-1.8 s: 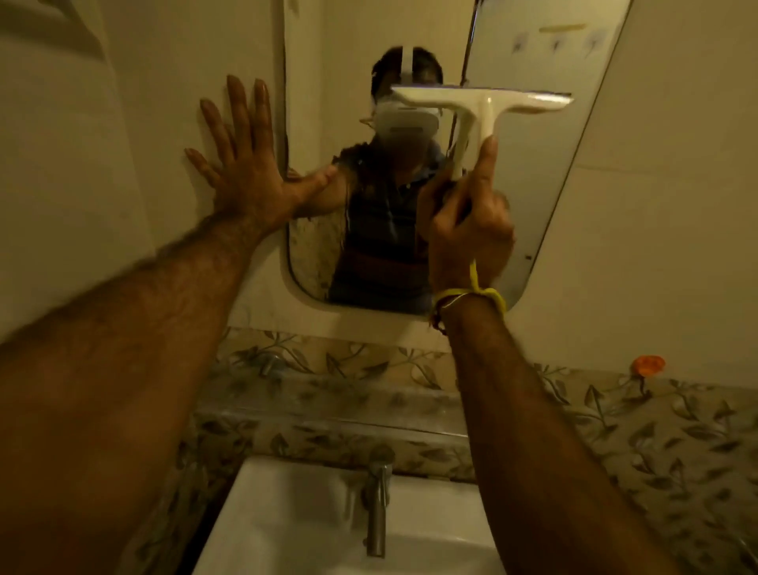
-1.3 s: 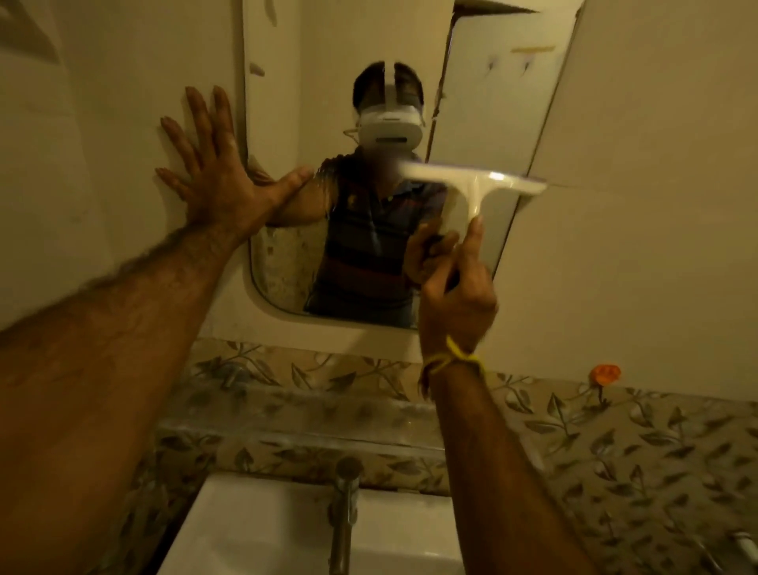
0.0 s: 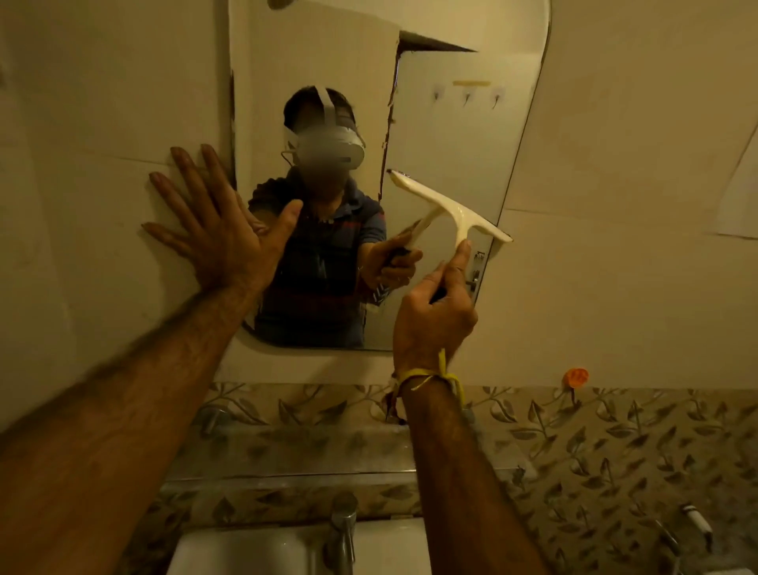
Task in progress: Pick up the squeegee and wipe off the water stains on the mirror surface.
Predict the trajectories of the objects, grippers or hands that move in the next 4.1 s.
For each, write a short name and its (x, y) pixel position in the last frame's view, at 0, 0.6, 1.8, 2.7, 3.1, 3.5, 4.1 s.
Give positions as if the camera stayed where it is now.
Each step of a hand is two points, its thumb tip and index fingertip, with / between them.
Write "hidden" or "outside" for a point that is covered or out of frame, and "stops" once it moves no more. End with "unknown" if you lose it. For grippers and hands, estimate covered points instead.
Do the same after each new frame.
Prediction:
white and blue squeegee: (462, 236) (377, 262) (286, 235) (372, 238) (442, 246) (479, 251) (490, 264)
left hand: (300, 200)/(206, 157) (251, 187)/(195, 146) (193, 214)/(174, 173) (287, 221)/(221, 181) (306, 236)/(219, 188) (307, 238)/(217, 194) (317, 243)/(216, 205)
right hand: (441, 268)/(472, 244) (360, 313)/(380, 270) (291, 281)/(293, 241) (370, 288)/(386, 247) (430, 293)/(457, 255) (467, 293)/(492, 260) (474, 303)/(502, 270)

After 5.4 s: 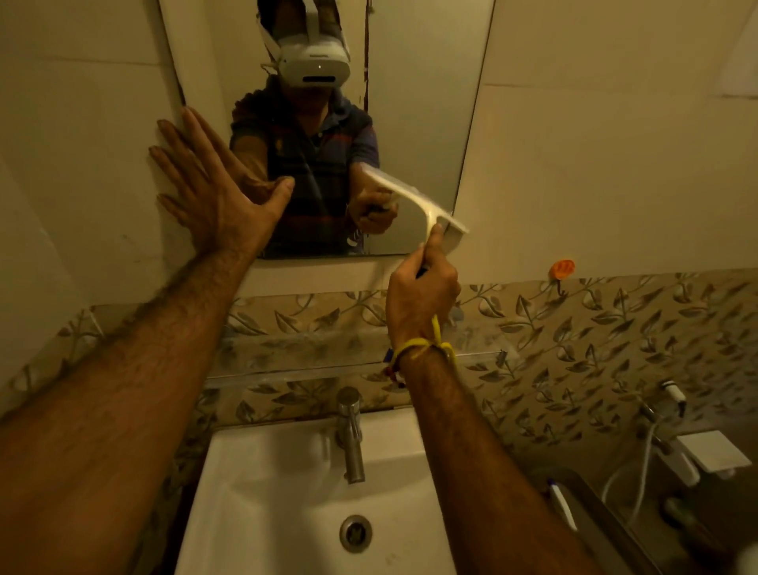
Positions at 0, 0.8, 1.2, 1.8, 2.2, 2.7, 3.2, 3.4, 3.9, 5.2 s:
white and blue squeegee: (431, 225) (387, 233) (372, 229) (372, 185) (356, 182) (333, 174) (334, 270) (374, 227) (280, 273) (249, 258)
left hand: (295, 180)/(186, 129) (294, 190)/(188, 130) (294, 195)/(188, 128) (291, 198)/(187, 126) (281, 196)/(188, 125) (240, 197)/(181, 129) (221, 231)/(182, 157) (239, 241)/(192, 170) (182, 252)/(189, 173) (134, 182)/(84, 106)
right hand: (421, 249)/(440, 221) (380, 245)/(395, 232) (367, 234)/(368, 228) (361, 202)/(387, 181) (343, 220)/(371, 176) (329, 216)/(347, 170) (328, 293)/(344, 251) (366, 244)/(387, 218) (280, 276)/(290, 262) (253, 300)/(261, 249)

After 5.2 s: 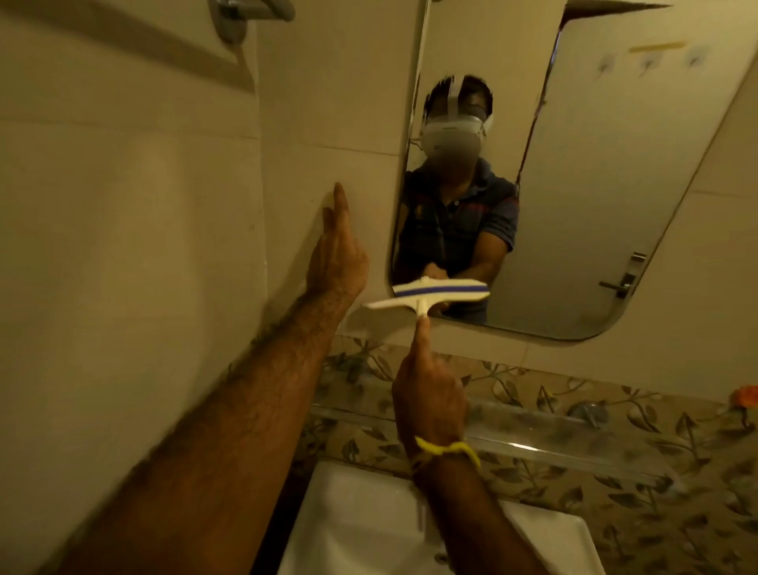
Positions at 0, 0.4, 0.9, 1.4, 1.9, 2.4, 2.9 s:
white and blue squeegee: (422, 315) (435, 211) (445, 176) (425, 271) (487, 362) (565, 382) outside
left hand: (346, 237)/(333, 180) (354, 182)/(318, 156) (359, 169)/(326, 133) (370, 213)/(349, 170) (399, 278)/(373, 241) (500, 355)/(484, 303) outside/(639, 573)
right hand: (416, 354)/(434, 309) (427, 249)/(445, 209) (435, 212)/(455, 166) (419, 320)/(432, 274) (481, 387)/(496, 348) (561, 396)/(576, 371) outside

